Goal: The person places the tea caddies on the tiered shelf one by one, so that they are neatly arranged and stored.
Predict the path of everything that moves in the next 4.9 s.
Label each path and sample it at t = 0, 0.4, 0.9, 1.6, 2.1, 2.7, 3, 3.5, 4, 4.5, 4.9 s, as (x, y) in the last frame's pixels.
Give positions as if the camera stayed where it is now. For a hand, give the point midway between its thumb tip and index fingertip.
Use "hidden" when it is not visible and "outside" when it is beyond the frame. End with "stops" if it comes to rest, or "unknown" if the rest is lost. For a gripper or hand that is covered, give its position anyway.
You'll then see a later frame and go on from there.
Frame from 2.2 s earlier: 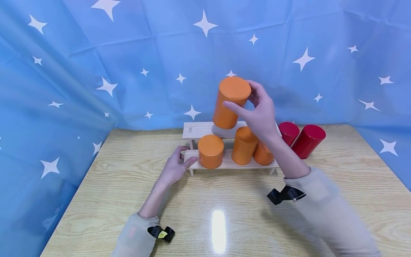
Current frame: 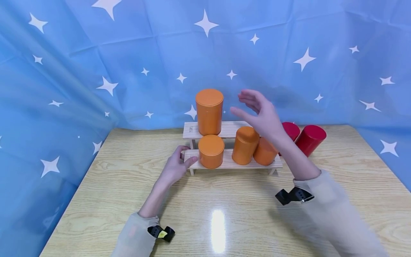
red tea caddy: (310, 140) (310, 140) (310, 140) (310, 140) (310, 140) (311, 140) (318, 135) (328, 123) (312, 115) (274, 113) (255, 111)
right hand: (242, 100) (266, 104) (294, 109) (321, 122) (322, 128) (320, 133) (329, 127) (340, 116) (325, 107) (284, 105) (263, 102)

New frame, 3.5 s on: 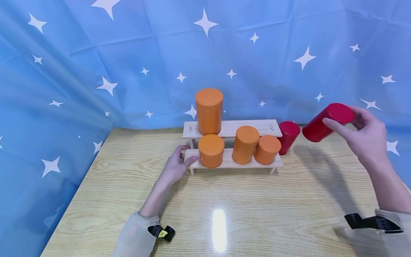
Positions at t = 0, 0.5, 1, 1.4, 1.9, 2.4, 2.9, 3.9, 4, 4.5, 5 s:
red tea caddy: (328, 122) (312, 114) (273, 113) (255, 110) (245, 112) stops
red tea caddy: (288, 136) (288, 136) (288, 136) (288, 136) (288, 136) (288, 136) (288, 136) (287, 138) (287, 137) (296, 130) (307, 113)
right hand: (340, 115) (325, 106) (284, 104) (263, 101) (250, 101) (258, 102) (288, 110) (294, 129) (293, 129) (306, 120) (319, 103)

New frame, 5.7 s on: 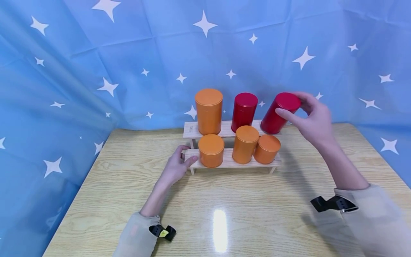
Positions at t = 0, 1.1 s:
red tea caddy: (279, 114) (270, 112)
right hand: (291, 102) (277, 100)

